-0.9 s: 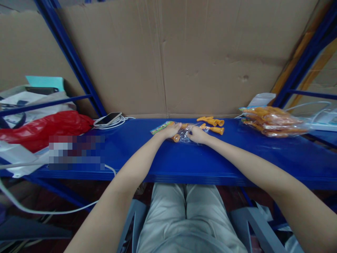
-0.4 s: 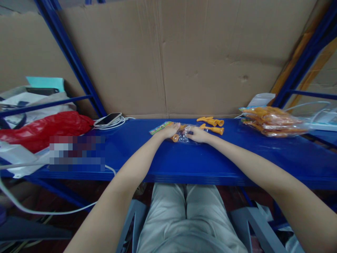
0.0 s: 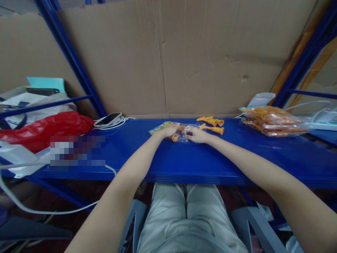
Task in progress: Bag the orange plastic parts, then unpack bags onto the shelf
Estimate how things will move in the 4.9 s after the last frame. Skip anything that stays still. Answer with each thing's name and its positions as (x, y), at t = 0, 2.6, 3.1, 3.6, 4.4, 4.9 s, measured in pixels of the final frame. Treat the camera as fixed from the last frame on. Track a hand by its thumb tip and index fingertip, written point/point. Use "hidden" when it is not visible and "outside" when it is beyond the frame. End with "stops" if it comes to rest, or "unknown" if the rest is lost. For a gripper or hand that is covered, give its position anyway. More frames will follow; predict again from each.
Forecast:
orange plastic toy horn: (215, 129) (190, 128) (189, 125) (187, 125) (188, 129) (190, 131)
right hand: (185, 135)/(180, 136) (196, 129)/(196, 131) (193, 126)/(194, 129) (191, 127)/(192, 129) (193, 130)/(192, 130) (196, 131)/(188, 130)

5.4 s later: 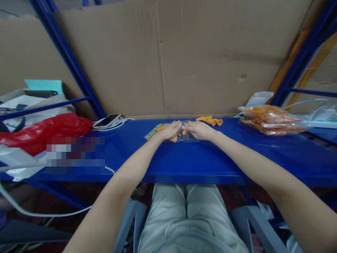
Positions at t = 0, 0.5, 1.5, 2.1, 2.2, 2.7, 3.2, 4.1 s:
left hand: (181, 124)/(182, 122) (182, 126)/(184, 124) (184, 127)/(186, 123) (177, 122)/(179, 119) (175, 122)/(177, 121) (173, 129)/(172, 133) (174, 129)/(172, 134) (173, 128)/(175, 130)
right hand: (189, 130)/(184, 130) (187, 134)/(185, 131) (186, 134)/(186, 127) (185, 135)/(183, 130) (185, 135)/(183, 130) (185, 137)/(179, 133) (185, 136)/(181, 131) (184, 133)/(180, 132)

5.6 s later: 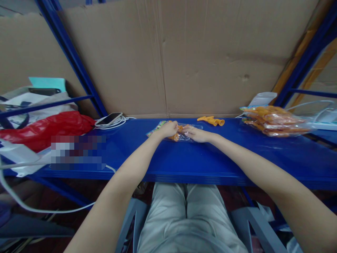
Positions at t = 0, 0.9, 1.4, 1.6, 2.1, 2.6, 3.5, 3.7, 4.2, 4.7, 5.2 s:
clear plastic bag with printed header: (176, 132) (176, 132) (176, 132) (176, 132) (176, 129) (177, 130) (177, 131) (177, 131) (174, 128) (170, 127) (170, 127)
orange plastic toy horn: (181, 129) (183, 129) (182, 129) (181, 129) (180, 128) (182, 127) (182, 127) (182, 127) (179, 125) (175, 125) (175, 125)
orange plastic toy horn: (209, 120) (209, 120) (209, 120) (209, 120) (209, 120) (209, 120) (209, 120) (208, 120) (207, 124) (203, 130) (202, 129)
left hand: (176, 127)/(176, 128) (176, 128)/(176, 128) (176, 128)/(177, 127) (176, 126)/(176, 127) (174, 121)/(173, 122) (175, 122)/(175, 123) (177, 125)/(175, 126) (177, 125)/(176, 128) (173, 123)/(171, 127) (168, 122)/(167, 126) (168, 122)/(169, 126)
right hand: (183, 134)/(177, 134) (187, 133)/(186, 133) (184, 130)/(182, 128) (182, 132)/(178, 127) (182, 139)/(177, 121) (200, 117)/(197, 110) (206, 122)/(206, 118) (205, 122)/(206, 119) (201, 127)/(203, 124) (203, 124)/(199, 125) (209, 130)/(208, 131)

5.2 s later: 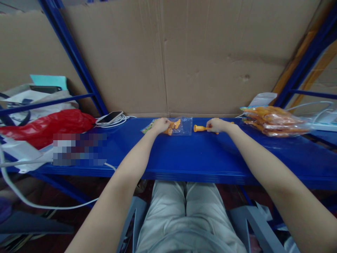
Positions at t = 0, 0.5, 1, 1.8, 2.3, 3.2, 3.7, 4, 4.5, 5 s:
clear plastic bag with printed header: (171, 126) (172, 127) (169, 126) (168, 126) (171, 127) (175, 128) (178, 128) stops
orange plastic toy horn: (202, 129) (203, 120) (199, 120) (193, 127) (194, 128) (187, 128) (189, 129) (186, 128) (183, 128) (182, 127)
left hand: (169, 121)/(169, 125) (173, 120)/(174, 122) (180, 124)/(188, 125) (182, 124)/(186, 127) (187, 126)/(192, 128) (165, 119)/(160, 116) unknown
right hand: (208, 130)/(208, 130) (209, 123)/(208, 123) (205, 123)/(203, 122) (198, 128)/(195, 128) (192, 128)/(191, 128) (189, 130)/(187, 129) (190, 127)/(189, 128) (189, 129)/(187, 126) (188, 130)/(187, 127) (190, 131)/(187, 129)

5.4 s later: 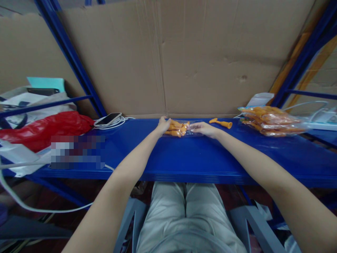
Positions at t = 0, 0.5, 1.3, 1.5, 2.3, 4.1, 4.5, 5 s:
right hand: (190, 132)/(186, 129) (189, 132)/(184, 129) (195, 124)/(191, 123) (204, 117)/(200, 115) (220, 120)/(220, 115) (220, 130)/(221, 130) (220, 131)/(223, 131) (221, 129)/(223, 128)

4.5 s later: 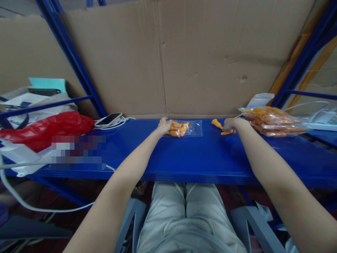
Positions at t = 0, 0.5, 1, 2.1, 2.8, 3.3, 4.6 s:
orange plastic toy horn: (221, 126) (220, 125) (211, 121) (190, 128) (187, 128) (187, 127) (184, 130)
right hand: (221, 132)/(224, 132) (221, 129)/(224, 128) (218, 124)/(218, 124) (193, 130)/(191, 129) (193, 128)/(188, 125) (190, 128)/(187, 123) (187, 127)/(190, 128)

